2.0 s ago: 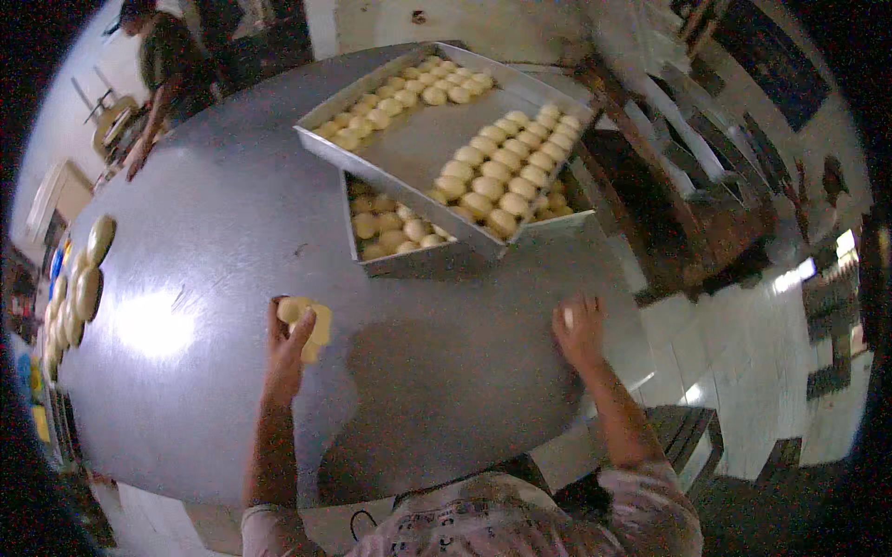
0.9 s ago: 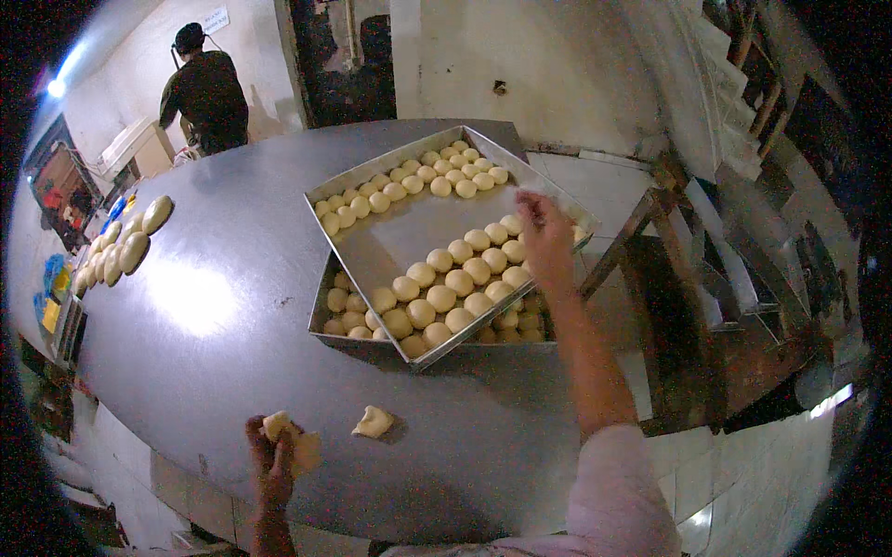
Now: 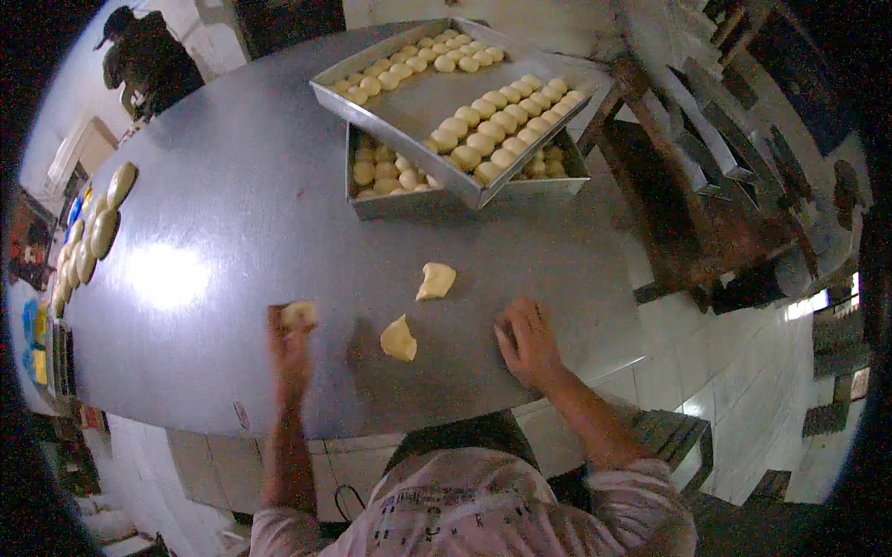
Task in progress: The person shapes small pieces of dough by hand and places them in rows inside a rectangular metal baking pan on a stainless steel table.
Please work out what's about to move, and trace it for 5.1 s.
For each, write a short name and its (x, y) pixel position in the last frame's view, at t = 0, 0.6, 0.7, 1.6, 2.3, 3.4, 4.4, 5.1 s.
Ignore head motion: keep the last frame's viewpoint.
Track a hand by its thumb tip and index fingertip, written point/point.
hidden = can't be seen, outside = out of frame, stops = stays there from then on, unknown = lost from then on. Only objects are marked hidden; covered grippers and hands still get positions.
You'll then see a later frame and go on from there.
small dough piece: (513, 334) (568, 288) (577, 280) hidden hidden hidden hidden hidden
small dough piece: (298, 316) (380, 294) (352, 286) (365, 341) hidden (542, 84) hidden hidden
small dough piece: (399, 338) (399, 338) (399, 338) (399, 338) hidden (357, 339) hidden hidden
small dough piece: (436, 281) (436, 281) (436, 281) (436, 281) (436, 281) (436, 281) (425, 303) (474, 320)
left hand: (300, 322)/(295, 308) (386, 307)/(370, 289) (362, 295)/(347, 278) (346, 352)/(352, 345) (416, 364)/(422, 331) (376, 324)/(364, 335) (414, 313)/(421, 296) (474, 337)/(455, 319)
right hand: (504, 317)/(514, 300) (553, 275)/(560, 259) (571, 295)/(574, 277) (538, 64)/(540, 58) (511, 268)/(521, 251) (550, 78)/(543, 66) (499, 301)/(508, 282) (544, 281)/(546, 266)

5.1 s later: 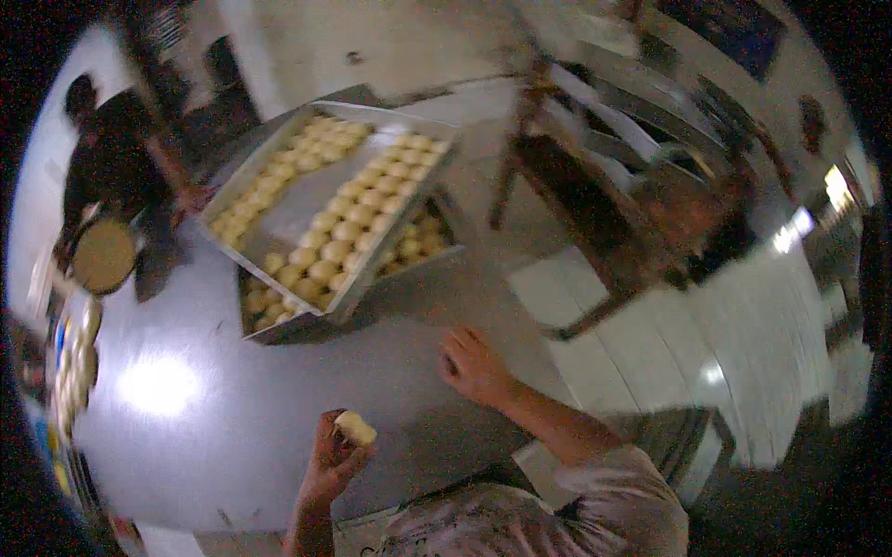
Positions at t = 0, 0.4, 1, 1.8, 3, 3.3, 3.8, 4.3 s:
small dough piece: (355, 427) (330, 472) (421, 404) hidden hidden hidden hidden hidden
small dough piece: hidden hidden hidden hidden (242, 407) (345, 465) (439, 401) hidden
small dough piece: hidden hidden hidden hidden (244, 437) (305, 501) (268, 456) (318, 410)
left hand: (363, 441)/(346, 426) (347, 462)/(334, 468) (304, 455)/(341, 441) (341, 481)/(348, 476) (253, 448)/(229, 425) (297, 507)/(292, 489) (284, 446)/(272, 453) (339, 410)/(327, 412)
right hand: (445, 359)/(444, 344) (358, 156)/(355, 140) (408, 433)/(394, 415) (420, 369)/(425, 354) (257, 427)/(221, 418) (352, 463)/(333, 451) (426, 392)/(433, 379) (461, 320)/(464, 307)

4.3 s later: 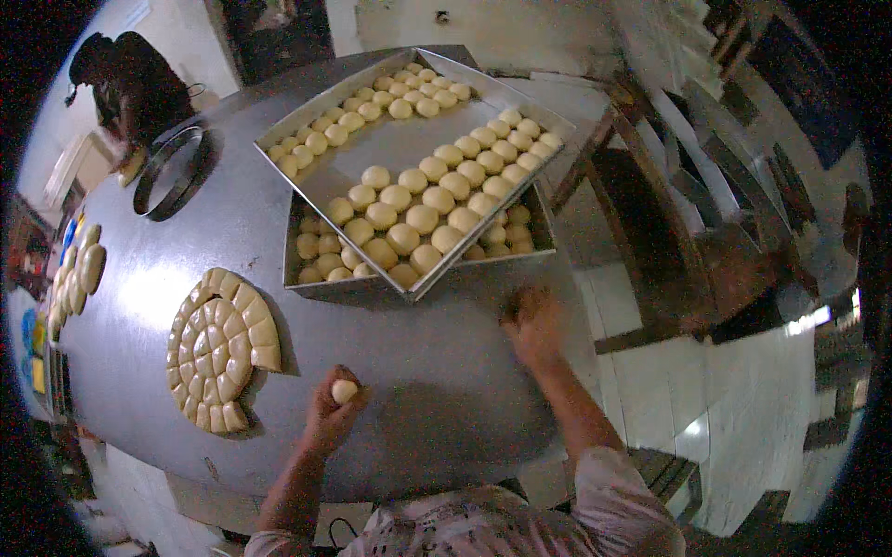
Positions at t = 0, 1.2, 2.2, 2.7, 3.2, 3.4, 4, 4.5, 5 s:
small dough piece: (343, 391) (480, 395) (520, 336) hidden hidden hidden hidden hidden hidden
small dough piece: (234, 416) (235, 417) (285, 412) (323, 416) (423, 421) (460, 420) hidden hidden hidden
small dough piece: (266, 358) (266, 358) (266, 358) (266, 358) (262, 336) (249, 339) (377, 402) (319, 423) (451, 424)
left hand: (367, 395)/(352, 395) (269, 392)/(250, 363) (304, 404)/(294, 406) (313, 401)/(319, 398) (274, 331)/(261, 307) (261, 345)/(249, 320) (358, 403)/(357, 382) (335, 409)/(327, 418) (371, 452)/(376, 437)
right hand: (510, 323)/(517, 312) (470, 368)/(477, 337) (519, 339)/(516, 325) (409, 142)/(409, 138) (467, 349)/(473, 320) (445, 420)/(448, 399) (484, 350)/(488, 333) (477, 75)/(480, 64) (450, 423)/(435, 409)

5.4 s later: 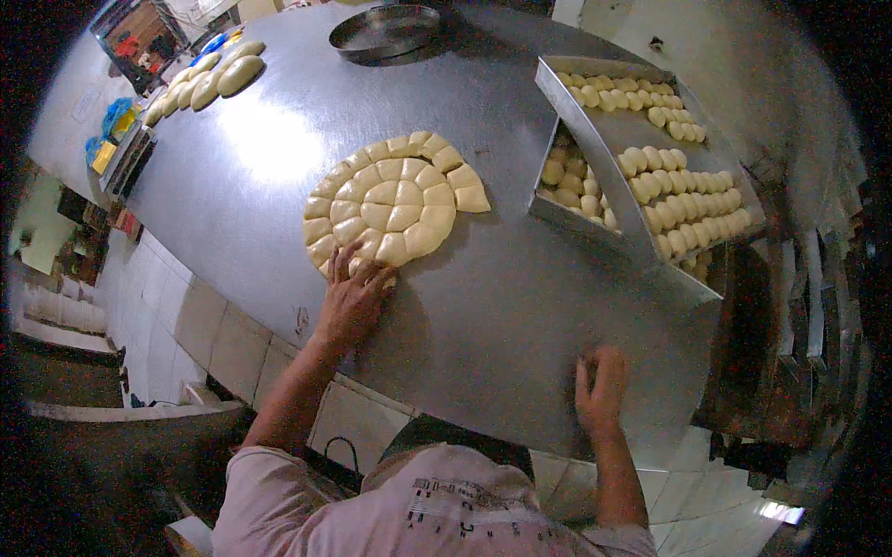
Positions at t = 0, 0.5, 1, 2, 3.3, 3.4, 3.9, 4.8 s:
small dough piece: (642, 368) (672, 346) (762, 214) hidden hidden hidden hidden hidden
small dough piece: (358, 272) (447, 329) (485, 317) hidden hidden hidden hidden hidden
small dough piece: (375, 272) (375, 272) (375, 272) (348, 257) (487, 327) (481, 323) (609, 397) hidden
small dough piece: hidden hidden hidden hidden (354, 257) (354, 257) (354, 257) (443, 313)
left hand: (388, 286)/(388, 266) (474, 341)/(468, 328) (497, 318)/(484, 310) (367, 290)/(376, 262) (490, 323)/(472, 323) (484, 320)/(466, 321) (449, 327)/(456, 304) (459, 313)/(448, 312)
right hand: (587, 371)/(604, 355) (650, 337)/(662, 330) (764, 219)/(765, 203) (615, 343)/(635, 326) (721, 166)/(722, 164) (730, 163)/(731, 161) (604, 397)/(603, 378) (635, 329)/(647, 325)

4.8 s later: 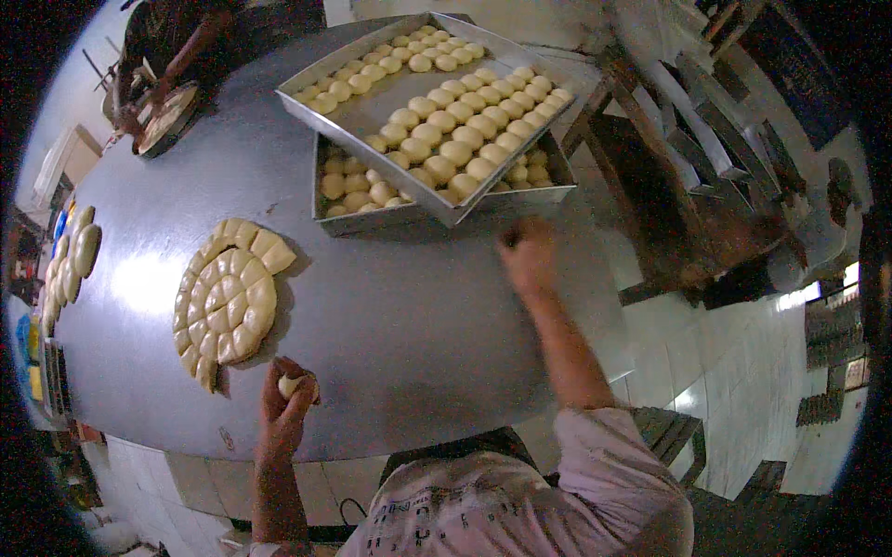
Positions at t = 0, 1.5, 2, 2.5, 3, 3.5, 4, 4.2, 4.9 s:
small dough piece: (293, 387) (461, 359) (493, 329) (514, 297) (534, 265) hidden hidden hidden hidden
small dough piece: hidden hidden hidden (283, 387) (314, 348) (323, 372) (492, 324) (478, 302) (527, 253)
small dough piece: hidden hidden hidden (296, 414) (345, 359) (357, 365) (330, 352) (287, 395) (321, 370)
left hand: (302, 380)/(294, 384) (392, 364)/(408, 357) (201, 378)/(183, 378) (271, 381)/(258, 356) (327, 351)/(314, 337) (331, 368)/(320, 360) (328, 353)/(324, 345) (271, 388)/(272, 381) (335, 382)/(318, 372)
right hand: (495, 267)/(506, 255) (459, 357)/(445, 341) (481, 322)/(487, 306) (480, 262)/(486, 253) (529, 265)/(529, 246) (543, 27)/(547, 19) (490, 343)/(474, 317) (471, 267)/(473, 240) (501, 267)/(509, 258)

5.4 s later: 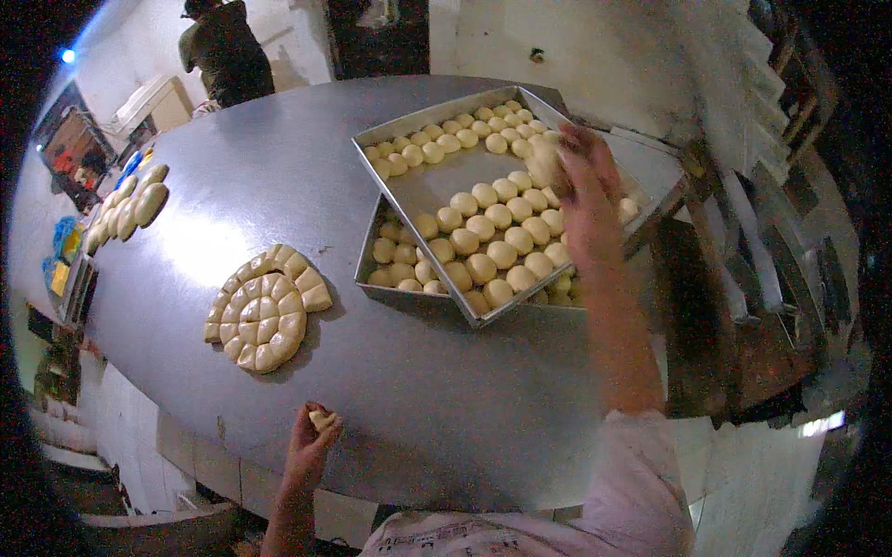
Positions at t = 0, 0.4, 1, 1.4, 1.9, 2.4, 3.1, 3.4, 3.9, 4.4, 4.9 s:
small dough piece: (322, 419) (295, 449) (378, 406) (485, 415) hidden hidden hidden hidden hidden hidden hidden
small dough piece: hidden hidden hidden (256, 357) (353, 446) (366, 382) (333, 421) (366, 427) (500, 405) hidden hidden
left hand: (335, 419)/(317, 424) (302, 446)/(290, 449) (336, 425)/(371, 413) (276, 371)/(266, 343) (342, 443)/(344, 432) (386, 394)/(373, 385) (313, 411)/(326, 410) (312, 415)/(346, 411) (384, 209)/(377, 206) (412, 187)/(425, 167) (448, 178)/(436, 167)
right hand: (561, 156)/(558, 137) (440, 163)/(447, 160) (399, 377)/(379, 345) (487, 393)/(500, 372) (467, 402)/(479, 390) (534, 361)/(541, 350) (451, 161)/(455, 156) (386, 420)/(370, 399) (502, 405)/(517, 394) (565, 367)/(577, 349) (575, 377)/(579, 364)

